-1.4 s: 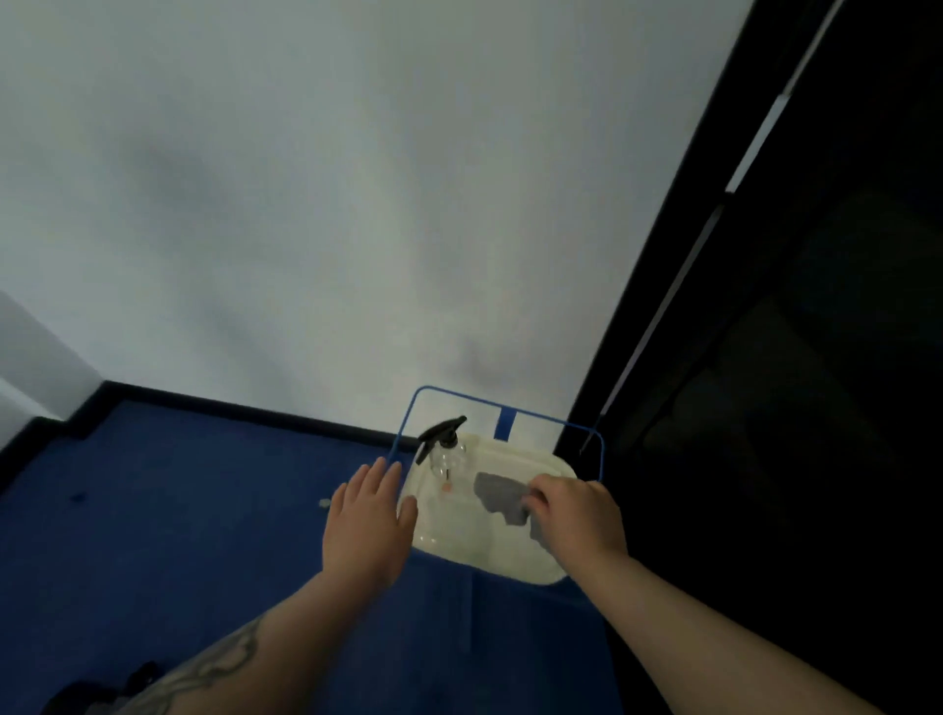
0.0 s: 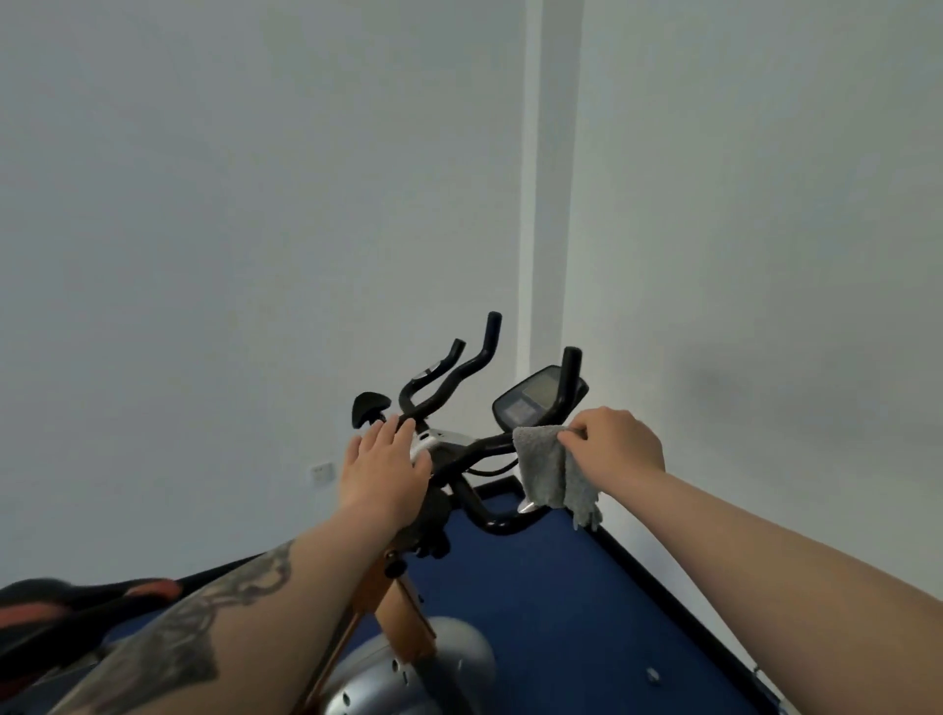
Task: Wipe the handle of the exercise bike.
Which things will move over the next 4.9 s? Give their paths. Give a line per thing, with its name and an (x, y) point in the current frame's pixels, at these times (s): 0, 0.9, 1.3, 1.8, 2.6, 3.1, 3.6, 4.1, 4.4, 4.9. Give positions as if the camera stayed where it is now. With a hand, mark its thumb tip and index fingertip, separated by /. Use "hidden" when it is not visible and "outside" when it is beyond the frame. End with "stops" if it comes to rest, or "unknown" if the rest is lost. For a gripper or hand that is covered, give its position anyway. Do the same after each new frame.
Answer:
gray rag: (554, 470) (470, 478) (429, 482) (449, 488) (427, 503) (443, 509) (434, 512) (433, 490) (434, 507) (430, 513)
left hand: (422, 444)/(407, 409) (388, 474)/(389, 443) (397, 505)/(404, 474) (387, 501)/(403, 473) (394, 494)/(412, 475) (392, 491)/(411, 476) (406, 491)/(424, 477) (404, 493)/(422, 480) (398, 497)/(413, 482) (399, 500)/(410, 490)
right hand: (567, 427)/(579, 450) (479, 433)/(485, 454) (418, 494)/(427, 505) (411, 515)/(418, 497) (393, 535)/(395, 531) (426, 505)/(430, 506) (429, 475)/(430, 475) (425, 488)/(424, 477) (411, 523)/(417, 521) (416, 517)/(418, 515)

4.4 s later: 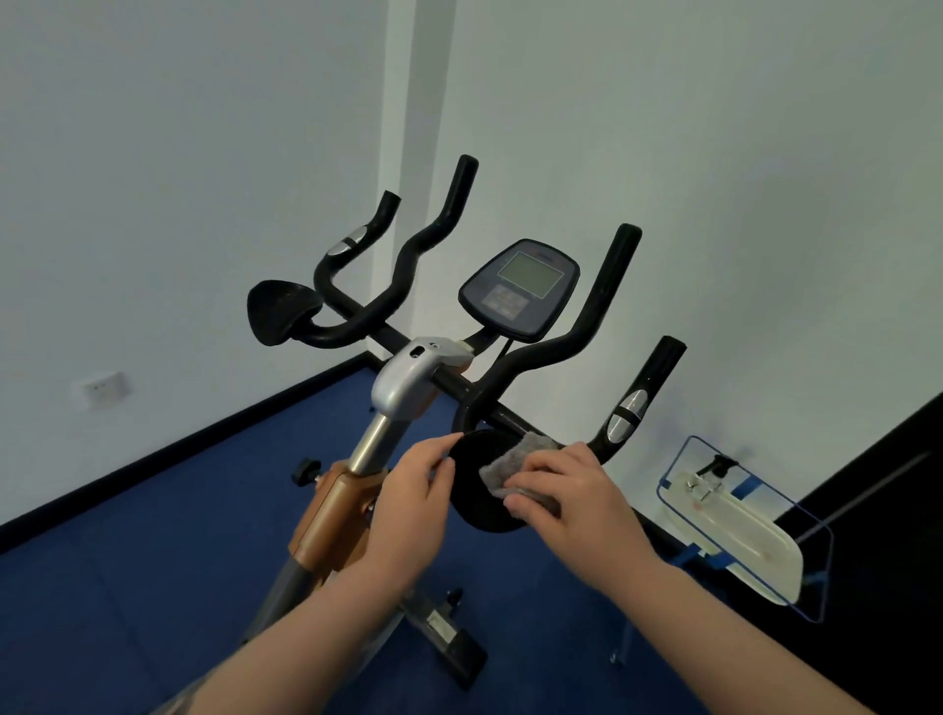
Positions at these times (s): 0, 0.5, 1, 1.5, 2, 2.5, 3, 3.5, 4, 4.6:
gray rag: (514, 464) (508, 473) (476, 483) (542, 478) (594, 408) (540, 437) (527, 434) (516, 437) (623, 411) (640, 383)
left hand: (451, 459)/(470, 435) (447, 462)/(458, 444) (428, 454)/(454, 440) (454, 453)/(466, 443) (508, 409)/(513, 389) (490, 421)/(489, 405) (492, 425)/(495, 410) (495, 421)/(501, 411) (568, 406)/(578, 391) (565, 410)/(573, 406)
right hand: (508, 500)/(504, 491) (507, 488)/(502, 483) (470, 499)/(467, 488) (526, 451)/(522, 445) (584, 394)/(587, 388) (546, 448)/(537, 433) (517, 423)/(524, 422) (497, 401)/(503, 421) (616, 419)/(601, 410) (626, 412)/(609, 393)

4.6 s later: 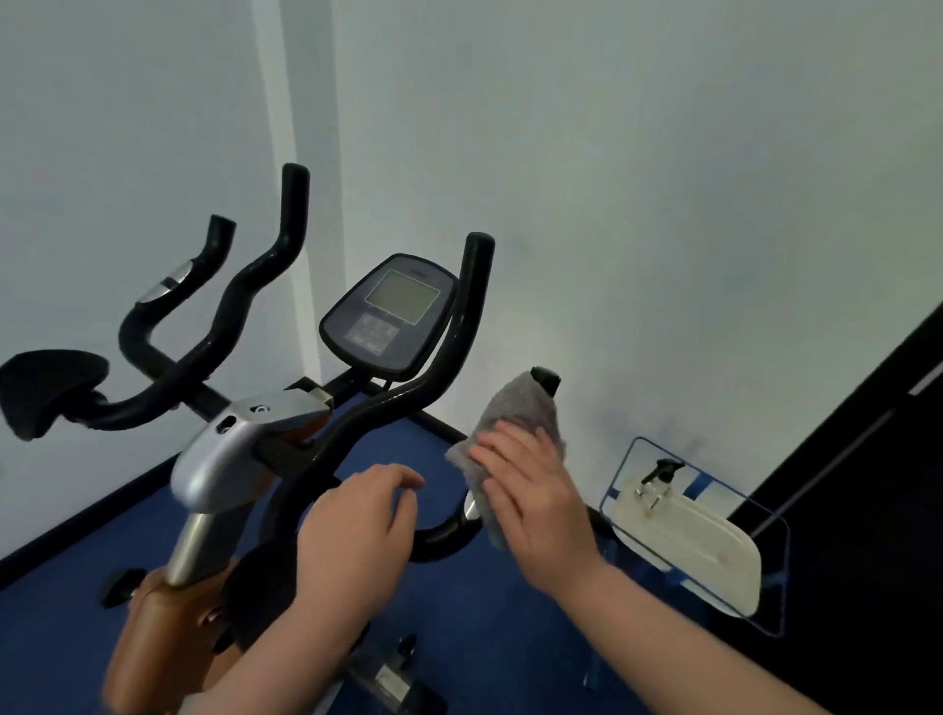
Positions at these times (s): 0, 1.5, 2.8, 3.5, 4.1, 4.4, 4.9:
gray rag: (505, 433) (507, 439) (342, 506) (369, 521) (352, 505) (371, 523) (471, 482)
left hand: (408, 484)/(423, 474) (411, 483)/(423, 486) (291, 521)/(303, 508) (293, 522)/(307, 505) (297, 521)/(309, 507) (304, 510)/(315, 491) (386, 475)/(391, 458)
right hand: (487, 475)/(470, 449) (510, 455)/(532, 403) (339, 501)/(363, 495) (362, 536)/(381, 510) (343, 519)/(373, 500) (364, 526)/(381, 499) (464, 518)/(447, 483)

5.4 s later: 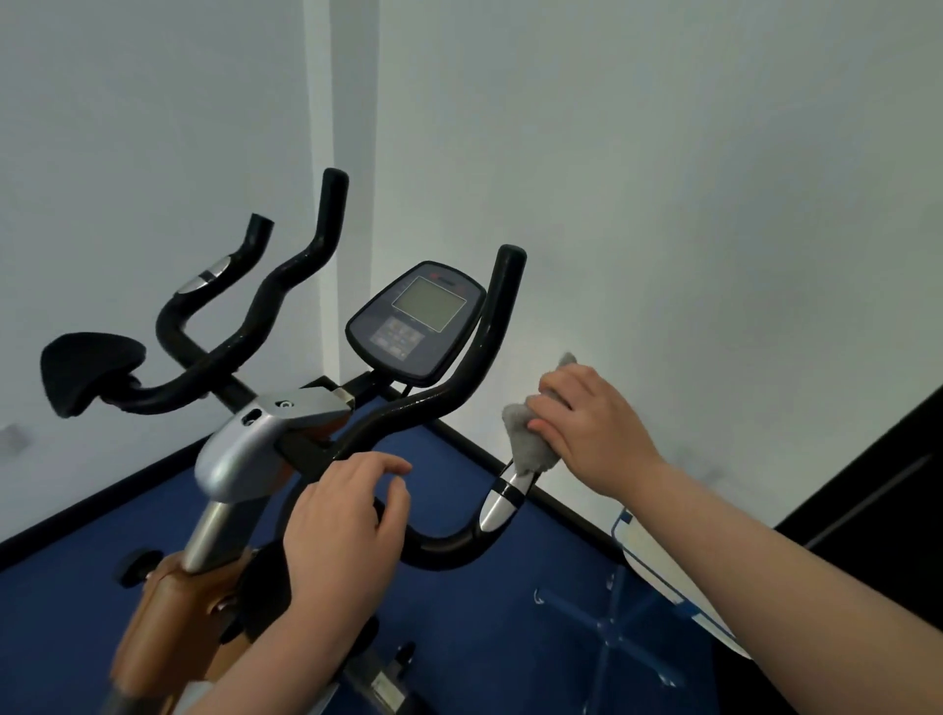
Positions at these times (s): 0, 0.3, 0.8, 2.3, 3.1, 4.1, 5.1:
gray rag: (532, 429) (536, 381) (304, 448) (365, 412) (452, 381) (467, 332) (513, 287)
left hand: (397, 482)/(407, 470) (360, 497)/(370, 476) (247, 512)/(257, 498) (277, 478)/(292, 472) (339, 427)/(352, 430) (424, 381)/(436, 379) (432, 386)/(439, 381)
right hand: (533, 408)/(538, 403) (561, 353)/(559, 382) (320, 445)/(307, 422) (367, 408)/(371, 404) (459, 371)/(454, 368) (473, 339)/(464, 336) (526, 277)/(520, 264)

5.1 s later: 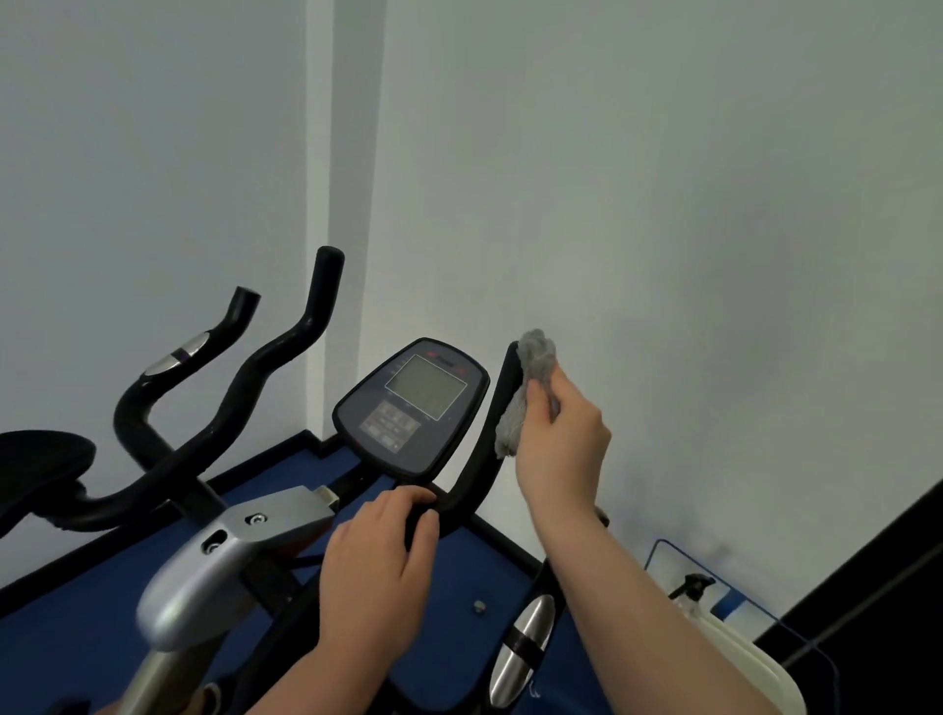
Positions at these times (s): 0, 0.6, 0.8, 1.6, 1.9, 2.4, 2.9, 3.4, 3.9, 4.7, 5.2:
gray rag: (526, 386) (482, 362) (496, 364) (378, 521) (421, 463) (320, 587) (318, 554) (264, 584) (253, 576) (344, 556) (289, 594)
left hand: (434, 507)/(441, 497) (425, 507)/(438, 492) (417, 509)/(435, 498) (290, 594)/(308, 566) (224, 646)/(255, 626) (178, 689)/(195, 657) (192, 682)/(239, 671) (196, 683)/(243, 677) (199, 692)/(247, 681) stops
right hand: (541, 376)/(533, 359) (526, 374)/(486, 334) (516, 406)/(492, 385) (366, 539)/(348, 532) (423, 480)/(410, 456) (311, 574)/(276, 566) (304, 522)/(280, 525) (248, 616)/(244, 616) (245, 596)/(233, 583) (322, 540)/(311, 526) (264, 616)/(257, 611)

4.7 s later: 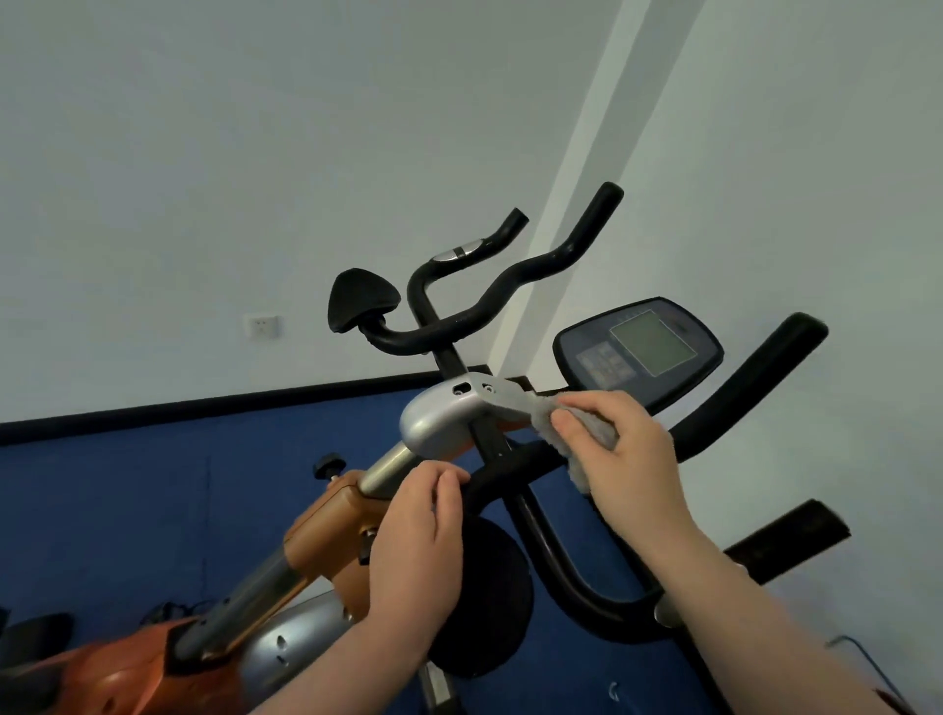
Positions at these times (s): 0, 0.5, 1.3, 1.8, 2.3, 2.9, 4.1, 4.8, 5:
gray rag: (569, 433) (509, 446) (515, 437) (479, 423) (520, 385) (427, 450) hidden outside outside
left hand: (449, 474)/(475, 484) (446, 473)/(472, 486) (446, 475)/(469, 487) (446, 477)/(468, 486) (433, 424)/(436, 440) (8, 478)/(39, 495) unknown
right hand: (556, 413)/(549, 399) (489, 452)/(484, 447) (498, 449)/(495, 437) (464, 416)/(469, 407) (503, 381)/(511, 353) (416, 435)/(422, 398) unknown

